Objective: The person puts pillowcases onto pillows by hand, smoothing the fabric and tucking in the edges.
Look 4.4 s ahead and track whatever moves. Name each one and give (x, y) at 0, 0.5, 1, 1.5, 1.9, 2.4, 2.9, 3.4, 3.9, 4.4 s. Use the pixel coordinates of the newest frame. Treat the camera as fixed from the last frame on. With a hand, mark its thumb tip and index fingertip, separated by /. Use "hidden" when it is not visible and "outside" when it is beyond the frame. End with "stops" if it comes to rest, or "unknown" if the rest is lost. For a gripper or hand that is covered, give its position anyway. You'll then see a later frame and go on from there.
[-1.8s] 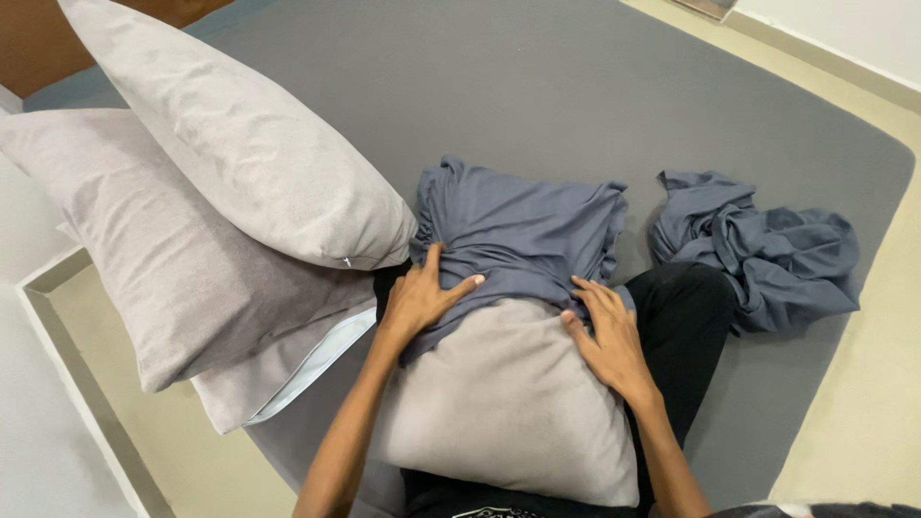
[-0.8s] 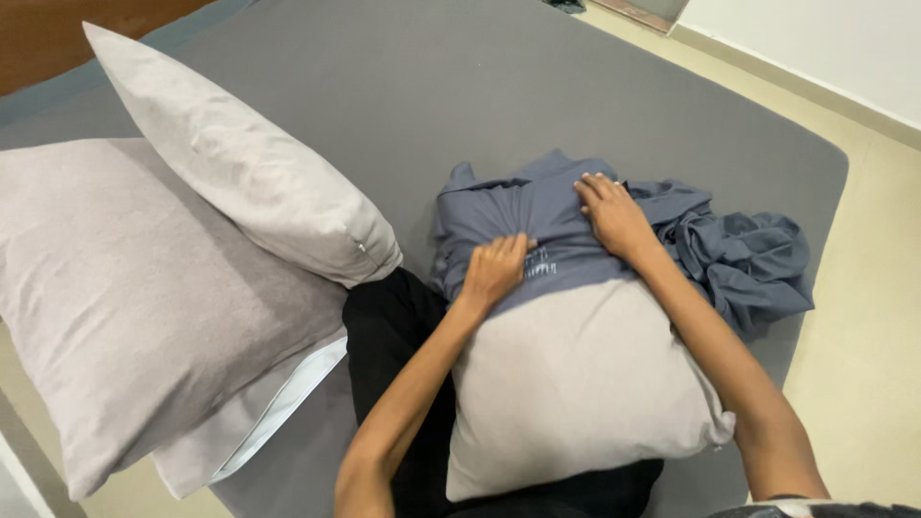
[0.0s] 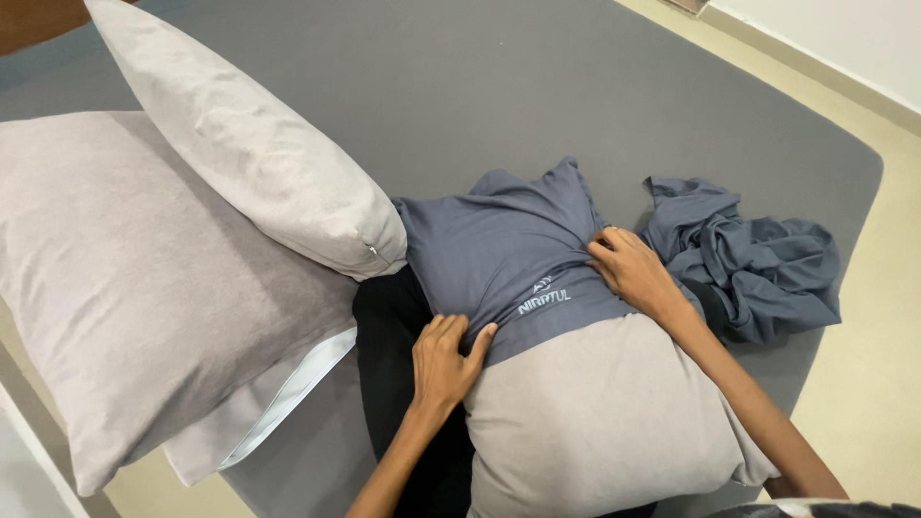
light grey pillow: (590, 396) (566, 409) (508, 413) (505, 419) (501, 431) (507, 450) (529, 361) (531, 387) (527, 425) (534, 449)
blue-grey pillowcase with logo: (511, 259) (546, 257) (518, 245) (494, 266) (505, 259) (502, 269) (526, 143) (537, 253) (511, 278) (502, 289)
left hand: (490, 325)/(465, 329) (491, 265)/(476, 258) (484, 217)/(462, 197) (443, 247)/(427, 252) (433, 253)/(423, 247) (435, 325)/(406, 309) (656, 207)/(653, 159) (516, 228)/(499, 215) (457, 239)/(436, 231) (447, 343)/(425, 316)
right hand: (588, 265)/(590, 250) (640, 253)/(636, 267) (596, 261)/(596, 260) (559, 256)/(565, 239) (574, 268)/(579, 271) (552, 319)/(570, 305) (608, 303)/(596, 309) (608, 247)/(608, 226) (575, 250)/(577, 252) (569, 284)/(582, 289)

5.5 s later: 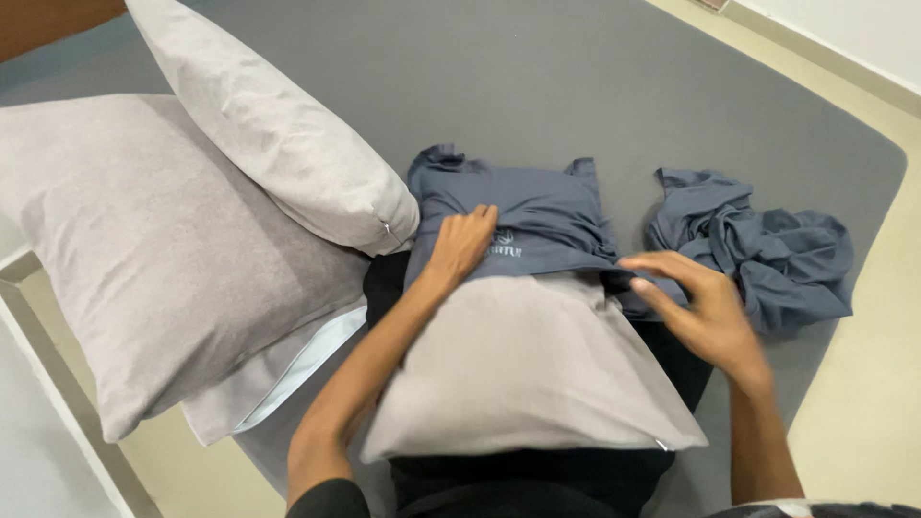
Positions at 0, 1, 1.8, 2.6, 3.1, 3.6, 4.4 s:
light grey pillow: (525, 345) (522, 349) (503, 383) (456, 348) (463, 374) (485, 370) (561, 429)
blue-grey pillowcase with logo: (518, 219) (502, 232) (475, 246) (491, 243) (514, 272) (509, 267) (513, 299)
left hand: (499, 231)/(491, 224) (404, 287)/(401, 278) (432, 340)/(405, 364) (610, 296)/(612, 289) (462, 330)/(448, 290) (390, 306)/(383, 310) (376, 411)/(382, 344)
right hand: (633, 288)/(628, 262) (394, 378)/(390, 290) (567, 288)/(552, 255) (637, 388)/(640, 349) (478, 465)/(504, 406) (428, 321)/(428, 296) (687, 406)/(676, 358)

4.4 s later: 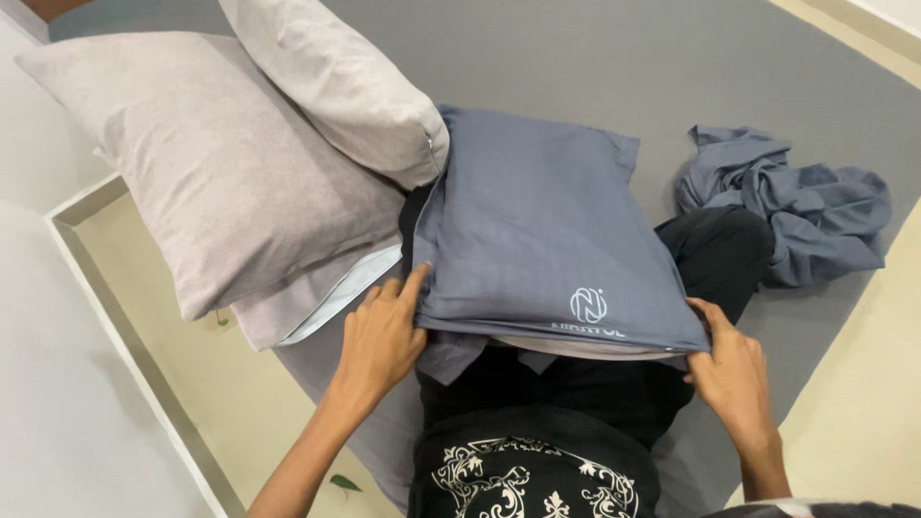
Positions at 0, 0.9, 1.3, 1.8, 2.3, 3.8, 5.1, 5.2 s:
light grey pillow: (583, 350) outside hidden hidden hidden (548, 218) hidden hidden
blue-grey pillowcase with logo: (544, 230) (634, 20) outside (575, 110) (543, 159) (547, 146) (547, 130) (548, 132)
left hand: (412, 323)/(421, 262) outside outside (453, 183)/(449, 170) (468, 298)/(473, 274) (454, 235)/(445, 209) (459, 173)/(460, 180) (465, 193)/(464, 201)
right hand: (704, 339)/(696, 296) outside outside (715, 160)/(741, 133) (628, 281)/(616, 273) (617, 236)/(650, 214) (667, 187)/(673, 194) (662, 200)/(666, 202)

